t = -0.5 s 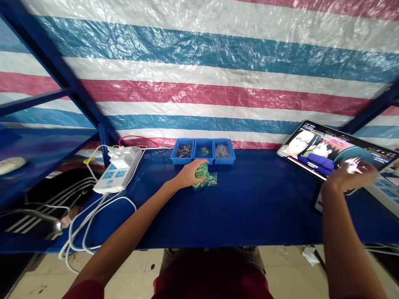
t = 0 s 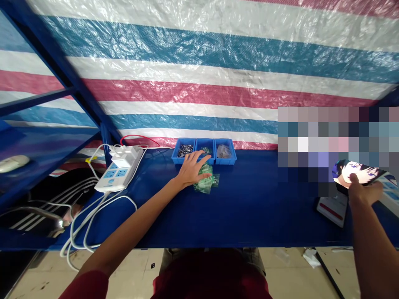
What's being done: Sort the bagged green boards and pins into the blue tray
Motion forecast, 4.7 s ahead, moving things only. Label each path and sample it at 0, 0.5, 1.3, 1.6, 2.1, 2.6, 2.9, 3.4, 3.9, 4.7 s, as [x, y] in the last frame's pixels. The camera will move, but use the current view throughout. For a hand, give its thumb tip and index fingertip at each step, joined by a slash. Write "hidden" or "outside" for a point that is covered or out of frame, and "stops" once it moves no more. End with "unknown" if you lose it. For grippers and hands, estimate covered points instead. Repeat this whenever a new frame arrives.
bunch of bagged green boards: [205, 179] [206, 196] [208, 199] [205, 195] [203, 181] [204, 181] [204, 181] [205, 181] [200, 180] [200, 180]
bunch of small clear bags: [224, 151] [224, 151] [224, 151] [223, 151] [222, 152] [223, 152] [223, 152] [221, 150] [210, 170] [218, 181]
left hand: [212, 172]/[211, 156] [207, 154]/[209, 150] [209, 183]/[215, 180] [222, 215]/[229, 192] [217, 185]/[218, 170] [218, 183]/[217, 168] [218, 182]/[217, 168] [208, 168]/[210, 164] [192, 158]/[196, 156] [193, 155]/[195, 153]
right hand: [345, 172]/[361, 176] [361, 172]/[377, 170] [238, 146]/[234, 145] [227, 151]/[222, 147] [225, 158]/[215, 151] [224, 156]/[217, 150] [223, 154]/[218, 151] [221, 146]/[218, 144] [210, 171]/[206, 165] [229, 155]/[231, 147]

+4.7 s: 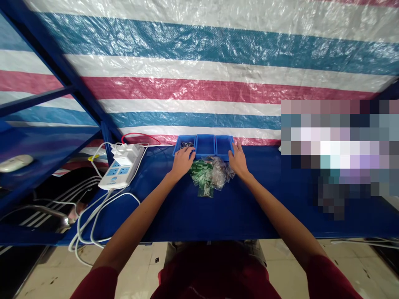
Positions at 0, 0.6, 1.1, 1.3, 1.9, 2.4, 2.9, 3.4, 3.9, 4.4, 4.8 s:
blue plastic tray: [185, 145] [186, 147] [185, 146] [182, 140] [214, 145] [213, 145] [212, 145] [211, 148] [209, 148] [211, 146] [212, 146]
heap of metal pins: [186, 145] [190, 147] [186, 146] [182, 140] [216, 155] [217, 160] hidden hidden hidden hidden hidden
left hand: [193, 152]/[196, 150] [191, 153]/[194, 146] [174, 147]/[176, 137] [170, 143]/[172, 132] [203, 151]/[202, 144] [223, 175]/[210, 152] [220, 172]/[210, 152] [218, 172]/[213, 156] [216, 173]/[214, 158] [217, 173]/[215, 158] [220, 174]/[216, 157]
right hand: [229, 152]/[231, 143] [228, 151]/[229, 144] [227, 152]/[222, 149] [223, 151]/[217, 150] [222, 143]/[221, 135] [221, 151]/[225, 136] [214, 157]/[217, 140] [211, 161]/[212, 143] [210, 162]/[209, 145] [213, 161]/[212, 144] [214, 161]/[214, 143]

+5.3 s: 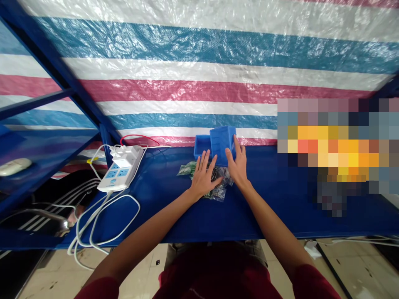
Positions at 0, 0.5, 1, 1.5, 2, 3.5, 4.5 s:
blue plastic tray: [223, 145] [211, 142] [181, 146] [188, 147] stops
single metal pin: hidden hidden [199, 221] [199, 221] [199, 221] [198, 216] [199, 203]
left hand: [222, 176]/[217, 156] [201, 158]/[205, 158] [177, 152]/[181, 153] [183, 157]/[188, 156] [180, 158]/[186, 158] [195, 205]/[200, 183] [192, 191]/[198, 175]
right hand: [228, 150]/[234, 135] [232, 147]/[228, 138] [232, 149]/[230, 145] [228, 155]/[229, 148] [227, 155]/[227, 155] [199, 224]/[202, 220] [203, 207]/[199, 207]

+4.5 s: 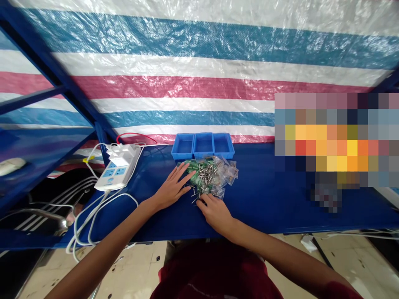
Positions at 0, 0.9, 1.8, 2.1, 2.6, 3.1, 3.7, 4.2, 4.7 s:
small clear plastic bag: hidden hidden hidden hidden hidden [216, 159] [210, 153] [209, 157] [205, 157]
left hand: [190, 189]/[196, 172] [210, 163]/[212, 157] [209, 171]/[211, 168] [208, 169]/[210, 166] [206, 203]/[208, 175] [209, 182]/[206, 162] [201, 153]/[201, 155] [203, 153]/[203, 159] [201, 155]/[202, 158]
right hand: [201, 205]/[198, 205] [219, 146]/[218, 148] [223, 152]/[221, 153] [219, 157]/[219, 159] [219, 181]/[219, 182] [219, 155]/[219, 156] [208, 150]/[208, 153] [209, 154]/[211, 162] [204, 154]/[205, 160]

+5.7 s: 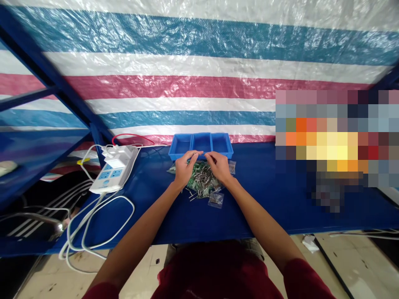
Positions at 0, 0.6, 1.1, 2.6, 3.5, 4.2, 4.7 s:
single metal pin: [201, 154] [202, 157] [201, 157] [200, 160] [192, 155] [182, 142] [182, 142]
left hand: [198, 154]/[202, 154] [198, 156]/[201, 154] [200, 156]/[200, 159] [203, 159]/[199, 158] [193, 158]/[194, 158] [203, 166]/[203, 163] [203, 152]/[206, 154]

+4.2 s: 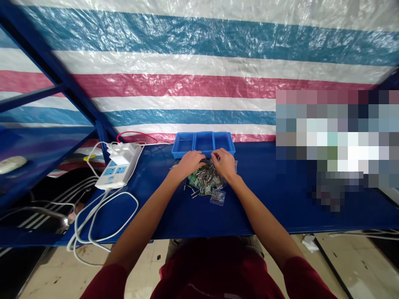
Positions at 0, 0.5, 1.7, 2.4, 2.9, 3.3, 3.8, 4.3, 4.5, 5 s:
left hand: [205, 165]/[205, 162] [206, 150]/[208, 152] [206, 152]/[203, 149] [202, 152]/[201, 155] [206, 147]/[205, 155] [208, 155]/[208, 155] [205, 152]/[200, 148] [205, 152]/[204, 155] stops

